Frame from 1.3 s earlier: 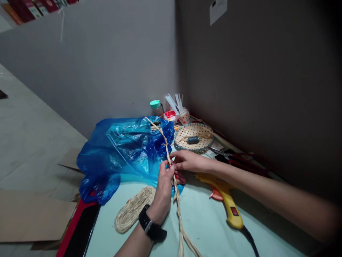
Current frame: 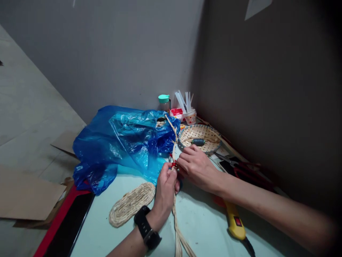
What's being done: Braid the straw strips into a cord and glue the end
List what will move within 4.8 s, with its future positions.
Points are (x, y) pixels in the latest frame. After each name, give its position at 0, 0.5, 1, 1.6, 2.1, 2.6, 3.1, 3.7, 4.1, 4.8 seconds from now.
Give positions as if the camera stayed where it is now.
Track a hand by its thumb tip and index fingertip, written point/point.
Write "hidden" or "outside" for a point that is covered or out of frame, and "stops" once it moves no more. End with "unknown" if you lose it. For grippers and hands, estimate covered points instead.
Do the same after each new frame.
braided straw cord: (175, 171) (174, 178) (172, 175) (173, 170) (171, 169) (171, 167) (175, 164) (179, 171) (174, 170) (177, 171)
left hand: (177, 167)/(178, 170) (174, 166)/(176, 167) (174, 167)/(173, 171) (176, 168)/(174, 169) (177, 170)/(174, 162) (174, 166)/(174, 164) (179, 167)/(179, 169) (181, 169)/(179, 171) (175, 165)/(175, 168) (178, 166)/(179, 163)
right hand: (177, 165)/(180, 171) (177, 161)/(171, 159) (174, 165)/(171, 165) (177, 165)/(177, 167) (177, 166)/(175, 170) (182, 158)/(181, 161) (173, 154)/(172, 152) (188, 172)/(187, 166) (197, 179)/(190, 183) (204, 190)/(194, 194)

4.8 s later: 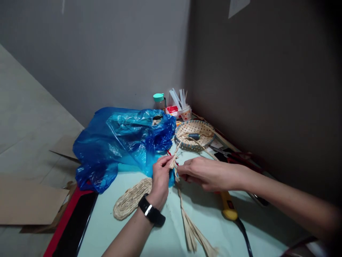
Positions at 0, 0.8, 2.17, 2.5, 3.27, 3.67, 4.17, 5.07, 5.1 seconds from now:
braided straw cord: (174, 164) (176, 161) (172, 155) (175, 150) (170, 160) stops
red plastic hook: (170, 156) (177, 164) (169, 154) hidden hidden hidden (168, 155) stops
left hand: (176, 160)/(176, 157) (173, 159)/(171, 152) (170, 160)/(171, 158) (163, 153)/(163, 151) unknown
right hand: (199, 179)/(190, 183) (186, 169)/(187, 168) (181, 180)/(177, 182) (168, 176)/(165, 175) (174, 161)/(171, 158) (176, 163)/(166, 151) (175, 160)/(175, 161) (173, 170)/(173, 170) (171, 167)/(172, 168)

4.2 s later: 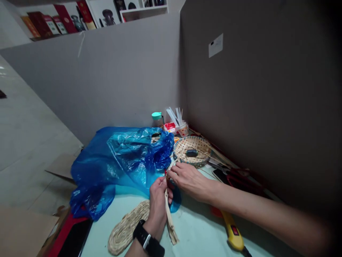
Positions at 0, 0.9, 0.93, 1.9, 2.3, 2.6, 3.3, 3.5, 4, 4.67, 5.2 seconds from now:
braided straw cord: (167, 182) (170, 179) (169, 182) (177, 182) (176, 182) (175, 181) (170, 171) (171, 170) (170, 171) (172, 170) (173, 173)
red plastic hook: (166, 173) (167, 175) (167, 175) (168, 175) (167, 174) (167, 176) (171, 183) (171, 184) (169, 182) (172, 182) (174, 177)
left hand: (170, 176)/(170, 183) (170, 178)/(169, 182) (169, 177)/(169, 184) (174, 179)/(172, 186) (173, 177)/(174, 186) (174, 178)/(174, 186) (172, 177)/(171, 188) (171, 177)/(172, 188) (172, 178)/(172, 188) (175, 181)/(175, 188) (183, 190)/(180, 186)
right hand: (174, 179)/(174, 181) (172, 190)/(172, 191) (170, 188)/(171, 189) unknown

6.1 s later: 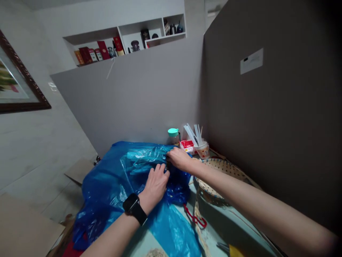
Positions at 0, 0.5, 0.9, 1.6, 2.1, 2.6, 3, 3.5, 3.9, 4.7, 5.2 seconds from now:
flat straw strip: hidden hidden (173, 156) (203, 152) (226, 204) (242, 204) (234, 202) (235, 216) (233, 216) (230, 214) (229, 213)
left hand: (163, 179)/(169, 175) (168, 172)/(170, 167) (170, 171)/(170, 166) (167, 180)/(173, 175) (178, 164)/(181, 157) (242, 204)/(237, 207) (234, 201)/(230, 208) (232, 206)/(236, 212) (234, 205)/(229, 206) (231, 206)/(226, 208) (228, 204)/(225, 208)
right hand: (168, 161)/(168, 156) (170, 161)/(169, 156) (174, 161)/(174, 156) (236, 157)/(236, 163) (286, 188)/(290, 200) (251, 189)/(248, 187) (240, 201)/(232, 197) (239, 202)/(238, 203) (235, 201)/(235, 201) (228, 206)/(231, 208) (227, 205)/(228, 210)

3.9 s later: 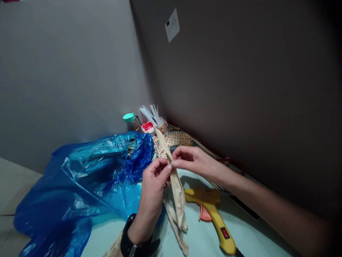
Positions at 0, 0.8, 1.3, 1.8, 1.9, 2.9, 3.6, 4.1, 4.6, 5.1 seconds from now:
flat straw strip: (174, 173) (175, 172) (175, 172) (176, 173) (175, 173) (138, 169) (132, 164) (137, 190) (197, 233) (211, 220)
thin straw strip: hidden hidden hidden hidden hidden (198, 154) (173, 165) (198, 153) stops
left hand: (175, 165)/(173, 167) (174, 166)/(172, 169) (173, 166)/(172, 169) (175, 166)/(171, 171) (174, 167)/(171, 169) (142, 165)/(136, 161) (138, 155)/(143, 158) (134, 171)/(149, 180) (180, 229)/(192, 241) (174, 209)/(167, 211)
right hand: (173, 162)/(175, 162) (172, 168)/(176, 167) (173, 167)/(175, 169) (172, 166)/(177, 171) (172, 167)/(176, 171) (187, 141)/(187, 155) (170, 170)/(180, 184) (197, 161)/(199, 162) (169, 174)/(167, 183) (171, 175)/(172, 183)

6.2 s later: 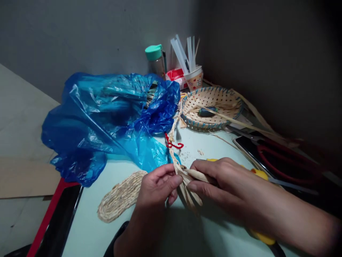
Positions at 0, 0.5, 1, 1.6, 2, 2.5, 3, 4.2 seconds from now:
flat straw strip: (202, 176) (199, 181) (205, 152) (186, 171) (185, 178) (188, 176) (186, 173) (279, 191)
left hand: (185, 174)/(183, 168) (177, 167)/(179, 171) (177, 166)/(177, 169) (178, 170)/(179, 171) (179, 169)/(179, 161) (178, 170)/(181, 163) unknown
right hand: (189, 181)/(201, 192) (189, 188)/(200, 201) (208, 157)/(204, 169) (185, 167)/(191, 175) (187, 177)/(192, 187) (190, 177)/(199, 187) (188, 181)/(199, 192) (191, 184)/(198, 193)

